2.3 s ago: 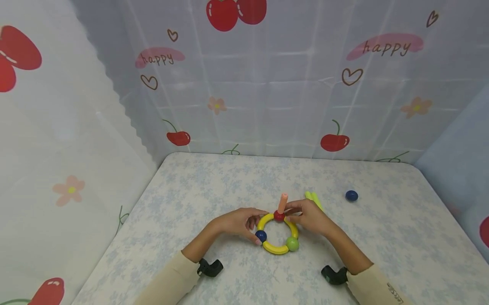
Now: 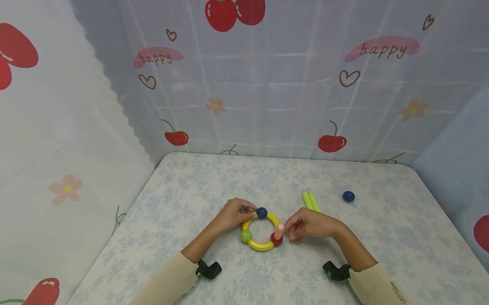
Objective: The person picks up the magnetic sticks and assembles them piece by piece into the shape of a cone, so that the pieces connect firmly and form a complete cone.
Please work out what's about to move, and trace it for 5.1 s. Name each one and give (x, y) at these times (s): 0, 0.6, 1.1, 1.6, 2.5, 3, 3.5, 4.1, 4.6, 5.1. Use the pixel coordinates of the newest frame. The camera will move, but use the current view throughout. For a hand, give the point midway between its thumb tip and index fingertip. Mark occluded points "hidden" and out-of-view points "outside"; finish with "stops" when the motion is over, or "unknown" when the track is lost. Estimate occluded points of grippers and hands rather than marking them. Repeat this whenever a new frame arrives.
lime green magnetic stick: (314, 202) (314, 202) (318, 206) (319, 207) (317, 196) (307, 196) (288, 200) (275, 202) stops
right hand: (288, 237) (310, 199) (318, 206) (320, 212) (317, 201) (306, 198) (289, 203) (276, 204) (276, 210) (281, 213)

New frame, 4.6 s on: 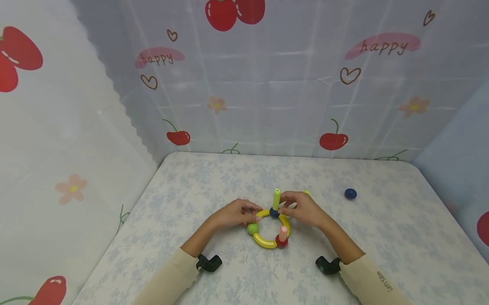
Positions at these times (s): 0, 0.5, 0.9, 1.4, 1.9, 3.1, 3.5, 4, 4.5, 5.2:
peach magnetic stick: (283, 234) (280, 234) (271, 235) (256, 233) (248, 228) (243, 222) (248, 222) (253, 224) stops
lime green magnetic stick: (277, 200) (277, 200) (280, 202) (285, 212) (284, 218) (281, 228) (286, 228) (292, 230) stops
lime green magnetic stick: (307, 193) (307, 193) (307, 193) (307, 193) (307, 193) (307, 193) (311, 204) (309, 202) (298, 197) (281, 198)
right hand: (278, 208) (283, 211) (286, 212) (287, 216) (286, 223) (301, 194) (313, 200) (313, 208) (301, 201) (283, 204)

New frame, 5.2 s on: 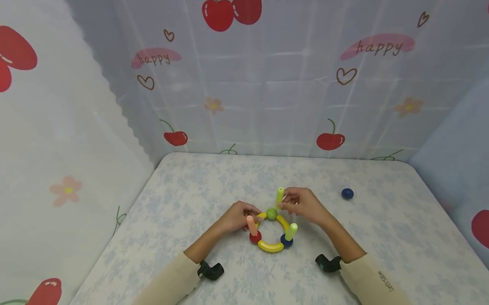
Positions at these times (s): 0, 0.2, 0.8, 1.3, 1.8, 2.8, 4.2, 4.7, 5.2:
dark blue magnetic ball: (347, 194) (347, 194) (347, 194) (347, 194) (347, 193) (320, 194) (288, 188) (281, 190) (279, 190)
right hand: (281, 204) (278, 206) (280, 204) (317, 184) (343, 187) (319, 193) (290, 189) (284, 191) (281, 190)

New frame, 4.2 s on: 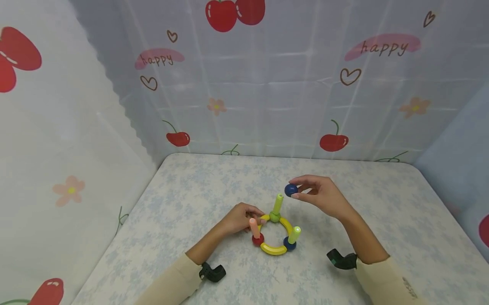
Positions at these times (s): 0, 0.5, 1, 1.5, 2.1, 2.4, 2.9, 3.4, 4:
peach magnetic stick: (254, 228) (254, 228) (254, 228) (255, 227) (263, 224) stops
lime green magnetic stick: (294, 235) (294, 235) (294, 235) (294, 235) (294, 235) (294, 235) (294, 235) (288, 234) (285, 228)
lime green magnetic stick: (277, 204) (277, 204) (278, 206) (278, 207) (275, 211) (274, 215) stops
dark blue magnetic ball: (291, 190) (284, 192) (282, 191) (281, 193) (275, 200) (273, 206) stops
left hand: (267, 220) (268, 220) (259, 219) (262, 233) (266, 231) stops
right hand: (293, 190) (287, 192) (284, 191) (284, 192) (278, 201) (277, 206) (282, 206) (288, 233) (286, 231)

